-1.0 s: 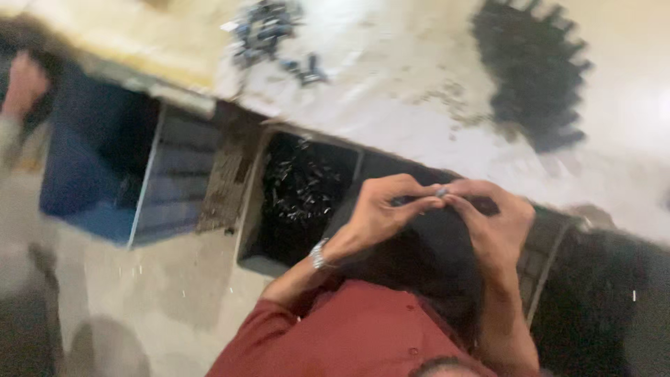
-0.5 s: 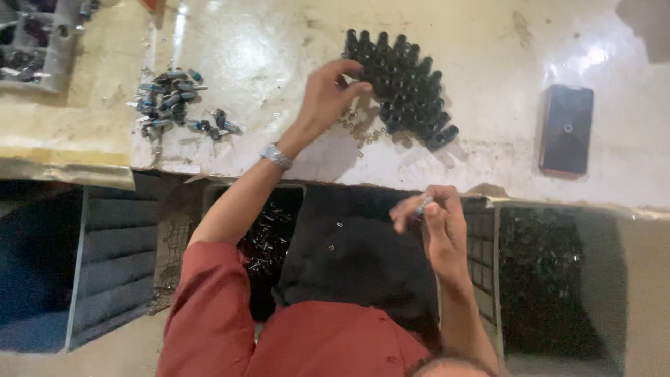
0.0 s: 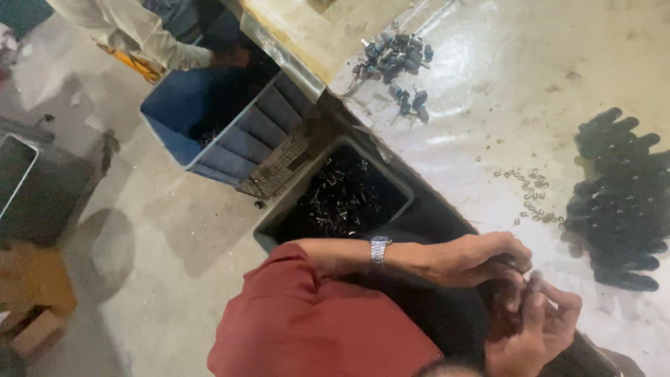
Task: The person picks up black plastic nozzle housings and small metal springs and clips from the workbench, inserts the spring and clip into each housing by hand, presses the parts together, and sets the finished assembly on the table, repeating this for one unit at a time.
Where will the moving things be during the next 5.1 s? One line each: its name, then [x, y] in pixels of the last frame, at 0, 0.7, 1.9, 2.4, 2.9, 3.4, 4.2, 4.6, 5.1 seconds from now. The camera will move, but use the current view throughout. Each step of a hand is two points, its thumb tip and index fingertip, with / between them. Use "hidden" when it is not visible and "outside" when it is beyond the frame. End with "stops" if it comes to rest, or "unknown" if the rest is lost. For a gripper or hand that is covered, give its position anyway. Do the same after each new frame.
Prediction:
small blue and metal valve insert: [529, 279] [502, 281] [488, 255] [502, 269] [535, 303] [556, 305] [372, 193] hidden hidden
small blue and metal valve insert: [420, 102] [420, 102] [420, 102] [420, 102] [420, 102] [420, 102] [420, 102] [408, 102] [394, 103]
left hand: [513, 280]/[519, 263] [486, 269]/[541, 239] [485, 256]/[489, 244] [499, 274]/[507, 264] [542, 228]/[559, 211] [549, 209]/[545, 193] [389, 199]/[403, 201] [399, 112]/[410, 91] [405, 107]/[402, 97]
right hand: [533, 295]/[537, 296] [489, 275]/[506, 265] [501, 272]/[516, 265] [501, 276]/[510, 276] [543, 305]/[540, 298] [551, 313]/[561, 303] [487, 247]/[514, 236] [506, 289]/[514, 285] [487, 249]/[495, 242]

